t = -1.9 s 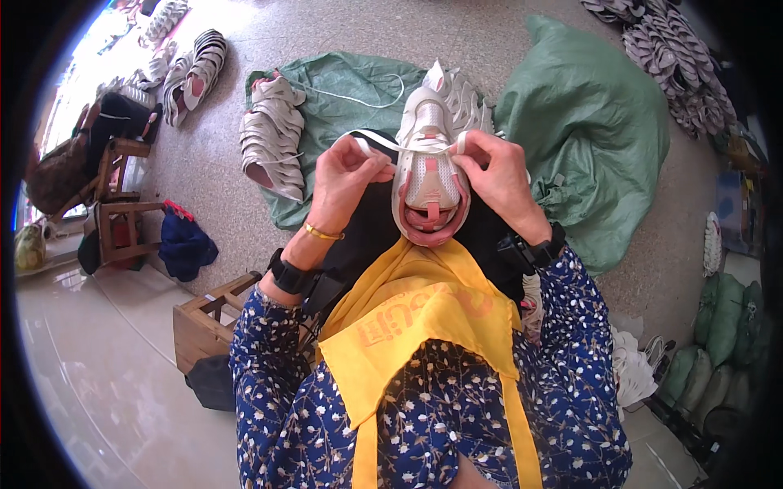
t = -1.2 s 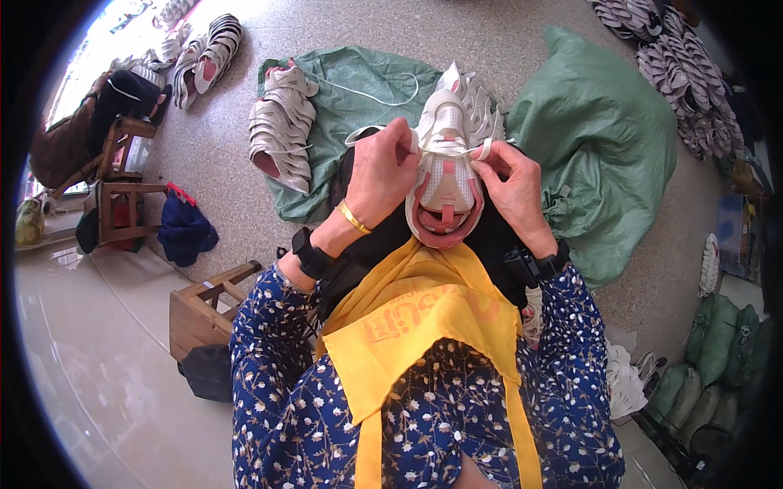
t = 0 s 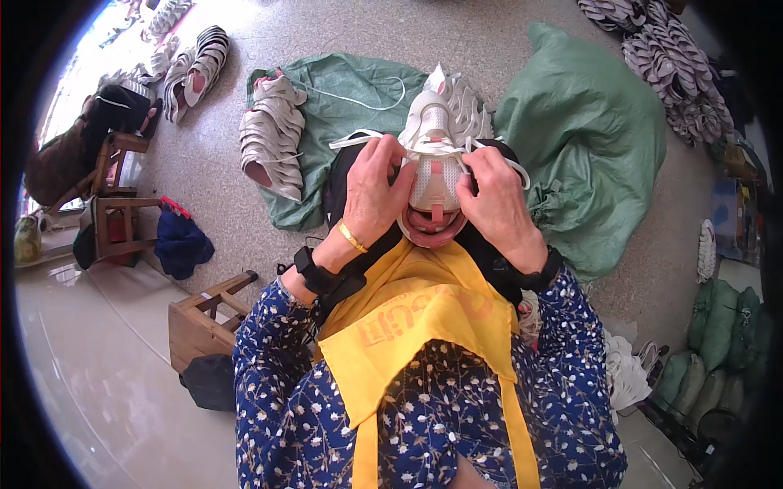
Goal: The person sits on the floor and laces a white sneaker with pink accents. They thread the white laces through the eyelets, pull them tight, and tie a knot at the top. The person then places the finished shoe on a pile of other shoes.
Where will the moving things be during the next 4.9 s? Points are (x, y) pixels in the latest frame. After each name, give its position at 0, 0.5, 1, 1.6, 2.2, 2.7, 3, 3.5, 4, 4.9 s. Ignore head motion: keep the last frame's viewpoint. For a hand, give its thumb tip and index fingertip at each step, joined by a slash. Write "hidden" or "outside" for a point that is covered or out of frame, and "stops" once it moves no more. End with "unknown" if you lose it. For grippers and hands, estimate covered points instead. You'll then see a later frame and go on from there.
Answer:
left hand: (413, 169)/(399, 158) (414, 171)/(409, 154) (409, 168)/(409, 156) (407, 162)/(405, 156) (427, 157)/(427, 145) (439, 145)/(438, 146) (368, 132)/(364, 143) (357, 173)/(347, 161) (409, 157)/(402, 156) (411, 163)/(407, 157)
right hand: (465, 176)/(469, 166) (465, 175)/(463, 167) (460, 166)/(460, 160) (422, 166)/(425, 159) (474, 180)/(483, 177) (456, 175)/(458, 174) (502, 170)/(505, 183) (580, 205)/(574, 206) (489, 182)/(492, 185) (523, 194)/(525, 190)

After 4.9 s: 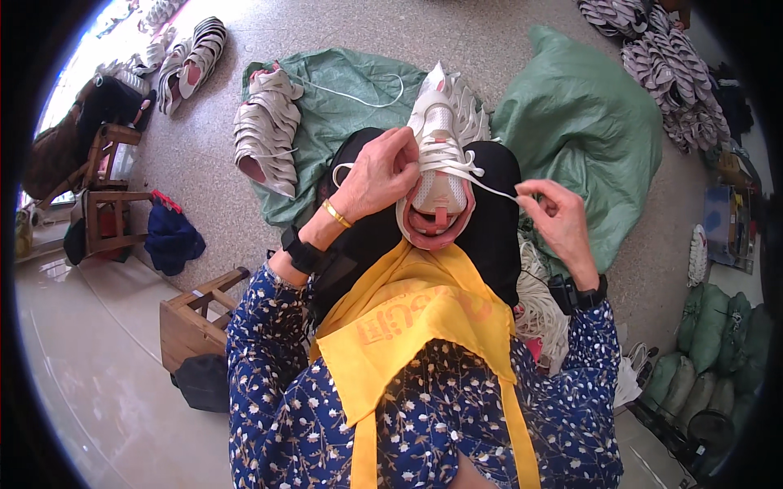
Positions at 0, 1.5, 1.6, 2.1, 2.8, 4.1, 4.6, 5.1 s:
white shoelace: (439, 158) (437, 162) (436, 162) (438, 163) (439, 164) (471, 173) (430, 165) (430, 149)
left hand: (414, 163)/(410, 157) (285, 203)/(268, 199) (298, 204)/(283, 201) (383, 196)/(368, 197) (381, 196)/(364, 213) (468, 162)/(463, 161) (366, 116)/(349, 128) (430, 192)/(432, 180)
right hand: (524, 197)/(526, 193) (455, 177)/(460, 155) (457, 175)/(463, 155) (460, 183)/(471, 164) (458, 186)/(470, 172) (503, 189)/(499, 188) (526, 222)/(519, 220) (447, 195)/(450, 192)

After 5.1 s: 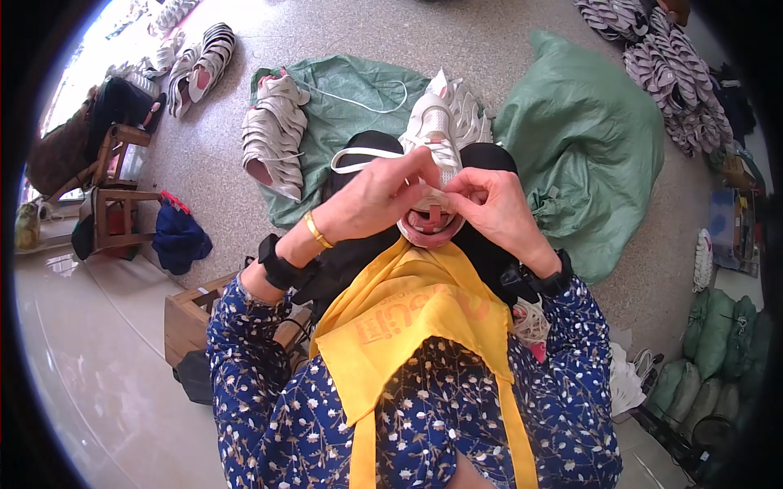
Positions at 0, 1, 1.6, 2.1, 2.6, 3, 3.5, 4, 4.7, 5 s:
left hand: (427, 192)/(429, 180) (415, 171)/(408, 171) (420, 170)/(413, 170) (421, 166)/(414, 169) (427, 165)/(422, 164) (434, 159)/(427, 156) (429, 165)/(428, 162) (427, 164)/(422, 162) (419, 160)/(418, 150) (355, 111)/(355, 108)
right hand: (444, 195)/(447, 193) (450, 211)/(445, 205) stops

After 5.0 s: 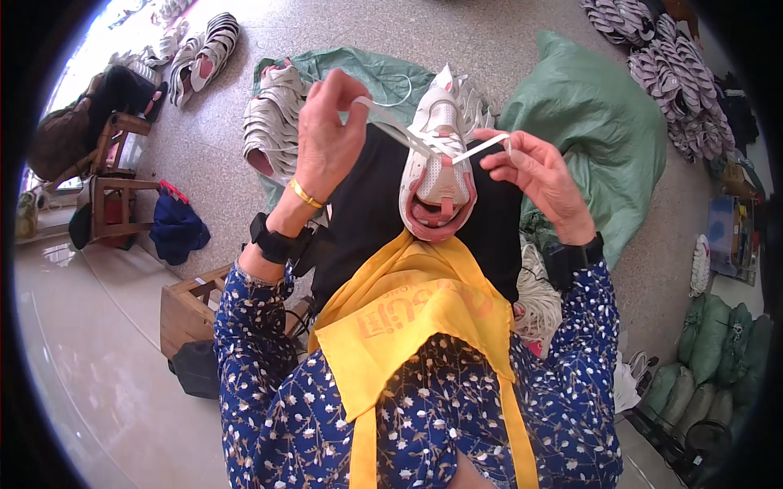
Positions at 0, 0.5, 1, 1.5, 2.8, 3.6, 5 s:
white shoelace: (439, 148) (442, 156) (442, 158) (454, 156) (451, 150) (446, 150) (442, 148)
left hand: (362, 101)/(361, 98) (420, 156)/(429, 142) (432, 149)/(433, 142) (442, 153)/(440, 144) (449, 174)/(439, 163) (428, 166)/(428, 156) (432, 161)/(428, 154)
right hand: (514, 146)/(508, 153) (636, 191)/(630, 180) (572, 204)/(568, 202) (470, 158)/(469, 147) (458, 170)/(454, 161) (468, 166)/(475, 168) (453, 162)/(457, 161)

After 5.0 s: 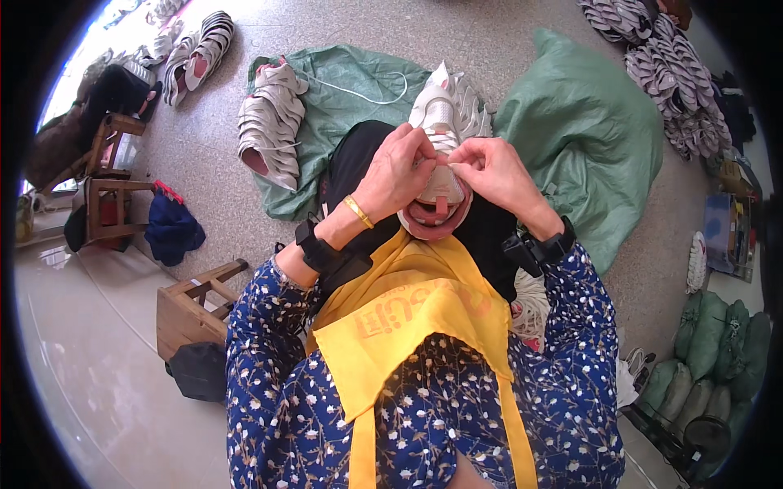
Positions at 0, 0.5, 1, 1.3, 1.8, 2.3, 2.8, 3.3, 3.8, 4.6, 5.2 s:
left hand: (430, 160)/(426, 153) (430, 155)/(422, 151) (247, 174)/(241, 177) (243, 195)/(238, 190) (396, 165)/(391, 165) (349, 175)/(344, 172) (251, 193)/(244, 192) (220, 188)/(213, 190) (200, 95)/(197, 97) (394, 163)/(385, 164) (394, 159)/(385, 161)
right hand: (452, 161)/(455, 160) (456, 160)/(469, 153) (476, 164)/(478, 151) (480, 170)/(477, 157) (478, 168)/(480, 165) (522, 170)/(522, 168) (582, 196)/(579, 192) (596, 209)/(593, 206) (607, 154)/(601, 150) (476, 165)/(476, 162) (469, 169)/(474, 166)

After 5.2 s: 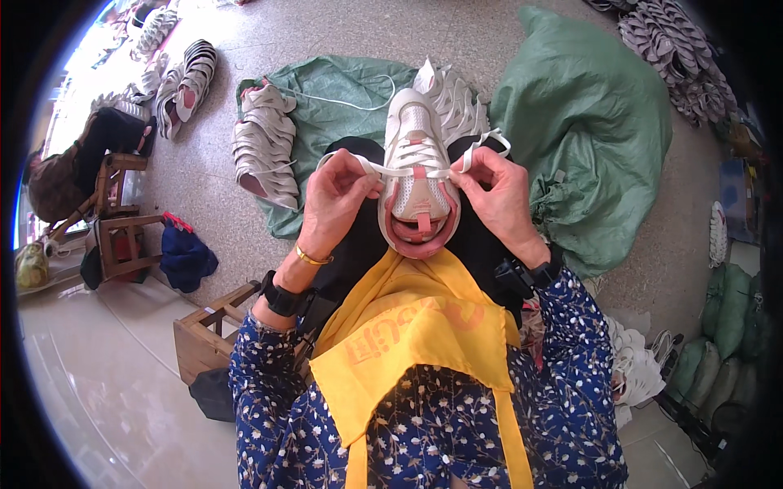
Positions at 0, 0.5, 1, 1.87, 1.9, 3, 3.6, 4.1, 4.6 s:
white shoelace: (417, 161) (415, 162) (415, 158) (414, 152) (414, 152) (416, 148) (414, 150) (411, 151) (409, 147)
left hand: (374, 175)/(365, 178) (382, 173)/(374, 175) (384, 177)/(376, 177) (393, 173)/(378, 173) (393, 173)/(377, 174) (394, 186)/(391, 167) (395, 185)/(394, 169) (397, 182)/(388, 172) (391, 181)/(386, 170)
right hand: (455, 174)/(459, 170) (453, 176)/(459, 172) (452, 170)/(459, 169) (451, 168)/(457, 166) (450, 168)/(457, 165) (452, 183)/(447, 168) (452, 178)/(449, 173) (445, 179)/(443, 170) (402, 178)/(404, 173)

